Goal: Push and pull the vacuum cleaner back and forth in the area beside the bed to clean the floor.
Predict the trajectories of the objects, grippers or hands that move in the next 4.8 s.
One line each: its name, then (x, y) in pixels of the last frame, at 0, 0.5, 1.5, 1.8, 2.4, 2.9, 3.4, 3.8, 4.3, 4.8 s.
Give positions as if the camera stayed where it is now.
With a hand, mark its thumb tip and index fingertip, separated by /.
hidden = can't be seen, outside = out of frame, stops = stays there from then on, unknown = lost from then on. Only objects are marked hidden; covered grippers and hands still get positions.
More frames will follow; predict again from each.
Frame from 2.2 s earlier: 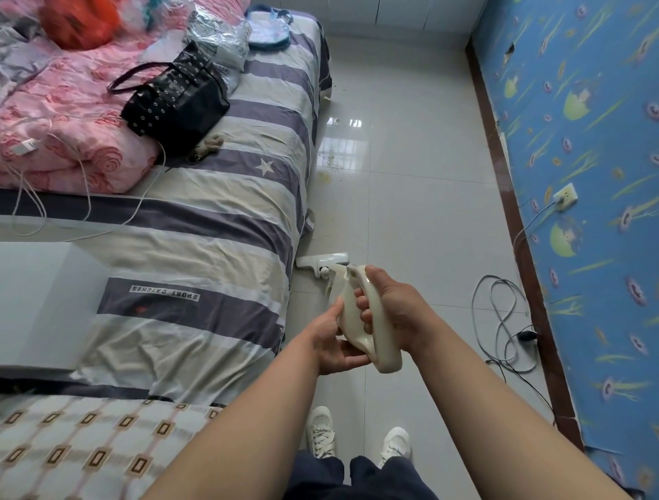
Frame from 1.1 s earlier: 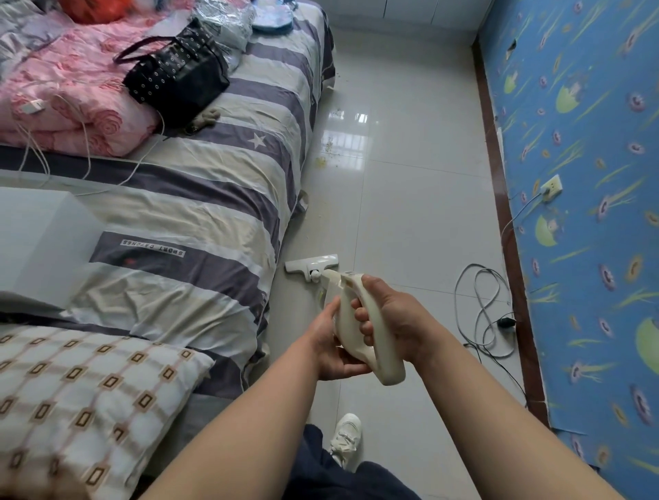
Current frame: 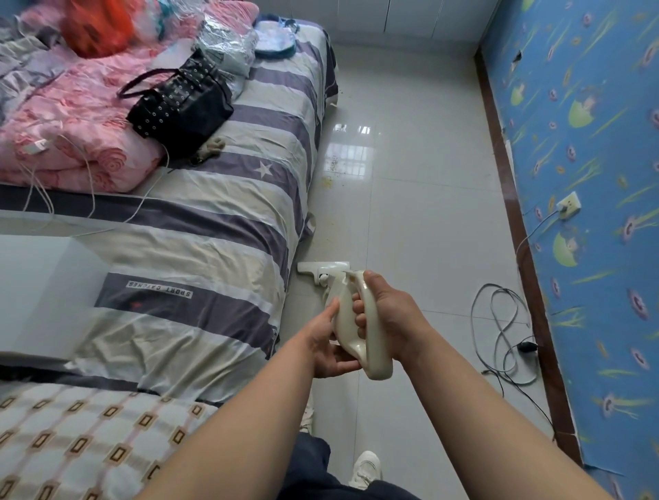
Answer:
cream stick vacuum cleaner: (347, 312) (322, 278) (313, 245) (326, 233) (348, 217) (364, 208) (355, 185) (359, 170) (396, 168) (450, 166)
left hand: (345, 296)/(364, 331) (323, 264)/(340, 299) (312, 236)/(329, 268) (324, 223)/(342, 254) (343, 208)/(364, 236) (354, 201)/(378, 226) (348, 181)/(371, 203) (361, 163)/(377, 185) (395, 157)/(410, 179) (440, 151)/(454, 179)
right hand: (361, 272)/(352, 300) (335, 239)/(324, 264) (325, 208)/(314, 230) (337, 195)/(327, 217) (358, 179)/(351, 200) (371, 170)/(368, 190) (361, 147)/(357, 166) (364, 130)/(361, 149) (397, 131)/(401, 150) (448, 133)/(459, 153)

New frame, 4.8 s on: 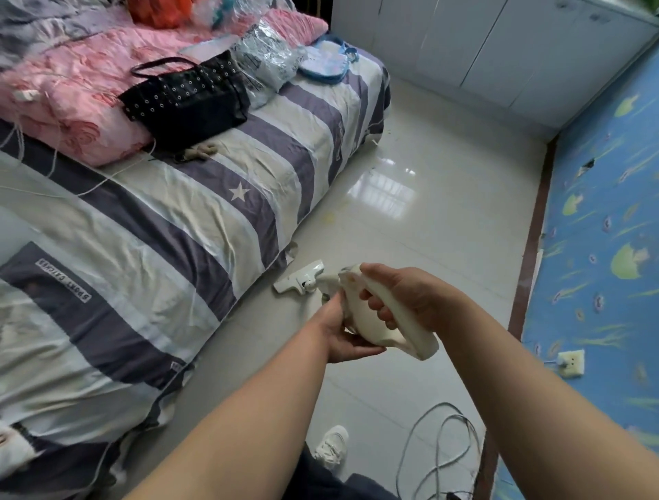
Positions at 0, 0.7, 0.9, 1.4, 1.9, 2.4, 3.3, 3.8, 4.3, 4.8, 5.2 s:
cream stick vacuum cleaner: (358, 304) (386, 255) (385, 236) (379, 209) (419, 195) (460, 188) (442, 150) (434, 144) (454, 140) (484, 141) (493, 148)
left hand: (360, 277)/(376, 313) (390, 233)/(400, 264) (388, 219)/(399, 247) (379, 195)/(391, 220) (416, 185)/(424, 202) (449, 181)/(459, 191) (429, 148)/(445, 158) (423, 143)/(436, 154) (443, 139)/(454, 149) (465, 144)/(481, 143) (471, 153)/(485, 149)
right hand: (359, 268)/(361, 300) (390, 229)/(396, 256) (388, 209)/(396, 238) (382, 181)/(390, 208) (424, 171)/(433, 193) (469, 163)/(479, 183) (447, 122)/(457, 142) (438, 117)/(449, 137) (462, 116)/(471, 135) (493, 118)/(499, 136) (506, 124)/(510, 141)

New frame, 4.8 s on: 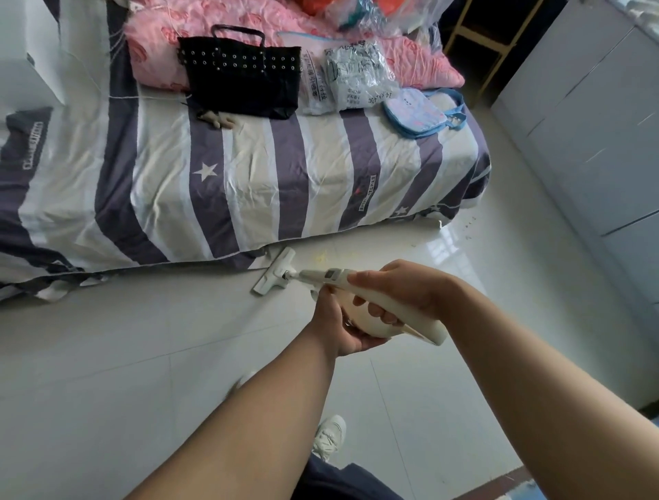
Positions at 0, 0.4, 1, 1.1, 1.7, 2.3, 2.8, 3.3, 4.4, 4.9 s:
cream stick vacuum cleaner: (349, 296) (351, 313) (296, 316) (285, 313) (267, 294) (338, 281) (396, 274) (431, 268) (441, 232) (436, 227)
left hand: (345, 281)/(372, 296) (341, 297)/(374, 308) (289, 300)/(319, 313) (277, 297)/(308, 308) (263, 283)/(292, 291) (327, 271)/(353, 281) (382, 266)/(405, 275) (416, 261)/(435, 268) (429, 223)/(441, 241) (431, 215)/(439, 239)
right hand: (346, 273)/(357, 304) (350, 294)/(363, 323) (288, 302)/(307, 327) (275, 297)/(295, 323) (251, 275)/(275, 304) (336, 261)/(353, 287) (403, 253)/(415, 279) (444, 247)/(454, 271) (454, 204)/(461, 231) (446, 196)/(450, 226)

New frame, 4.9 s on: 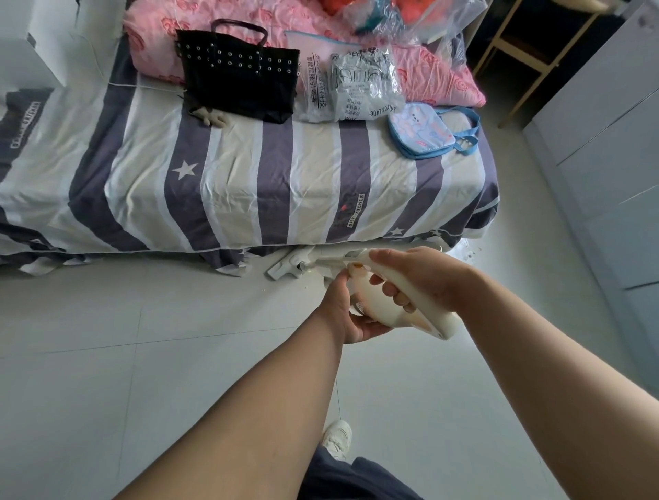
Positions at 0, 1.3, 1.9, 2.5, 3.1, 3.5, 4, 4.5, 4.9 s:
cream stick vacuum cleaner: (364, 282) (352, 305) (405, 305) (439, 305) (465, 309) (476, 315) (477, 302) (444, 291) (413, 283)
left hand: (367, 265)/(376, 291) (349, 287)/(370, 308) (398, 293)/(417, 301) (426, 293)/(447, 299) (446, 297)/(468, 302) (455, 301)/(473, 307) (458, 289)/(480, 300) (424, 278)/(449, 288) (397, 270)/(420, 282)
right hand: (369, 254)/(374, 287) (355, 280)/(361, 314) (412, 286)/(423, 314) (451, 290)/(462, 313) (485, 297)/(494, 321) (497, 303)/(504, 326) (497, 286)/(500, 312) (457, 273)/(461, 298) (421, 262)/(426, 289)

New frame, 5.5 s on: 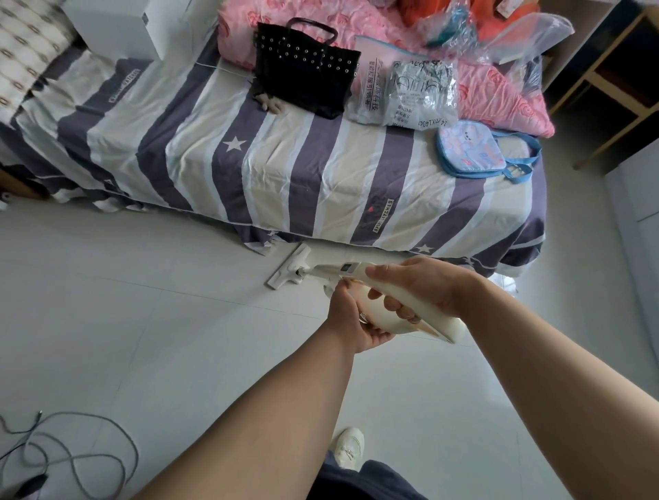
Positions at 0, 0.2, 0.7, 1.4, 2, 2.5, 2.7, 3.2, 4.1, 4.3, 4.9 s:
cream stick vacuum cleaner: (364, 289) (349, 302) (273, 292) (208, 242) (236, 249) (221, 242) (230, 250) (289, 287) (381, 318) (389, 313) (404, 308)
left hand: (361, 276)/(382, 292) (343, 288)/(367, 306) (271, 282)/(296, 293) (215, 236)/(240, 249) (241, 243)/(266, 265) (227, 236)/(254, 256) (236, 244)/(262, 266) (290, 277)/(312, 302) (377, 303)/(402, 323) (382, 300)/(409, 318) (397, 294)/(422, 319)
right hand: (365, 268)/(371, 300) (347, 287)/(359, 317) (260, 276)/(279, 304) (185, 214)/(207, 247) (218, 221)/(237, 254) (199, 214)/(219, 249) (209, 224)/(229, 259) (277, 265)/(294, 300) (380, 306)/(398, 334) (390, 304)/(405, 330) (408, 295)/(421, 325)

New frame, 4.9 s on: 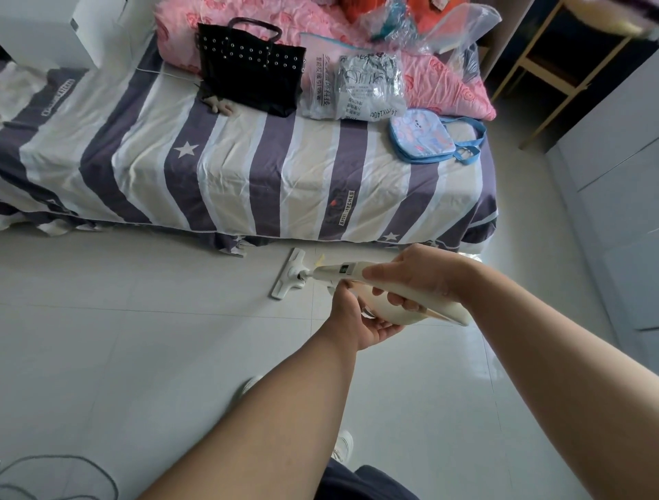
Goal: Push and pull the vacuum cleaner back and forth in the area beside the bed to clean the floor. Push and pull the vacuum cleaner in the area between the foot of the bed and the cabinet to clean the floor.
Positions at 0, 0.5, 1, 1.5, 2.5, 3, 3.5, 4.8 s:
cream stick vacuum cleaner: (364, 287) (340, 279) (276, 278) (217, 313) (58, 291) outside outside (56, 143)
left hand: (358, 276)/(385, 297) (347, 269)/(365, 292) (299, 269)/(308, 294) (249, 303)/(254, 328) (97, 286)/(82, 320) (28, 265)/(0, 284) (1, 260)/outside (80, 154)/(54, 151)
right hand: (361, 271)/(379, 299) (334, 252)/(349, 287) (266, 247)/(275, 287) (197, 286)/(206, 328) (39, 262)/(43, 299) outside outside (77, 129)/(56, 134)

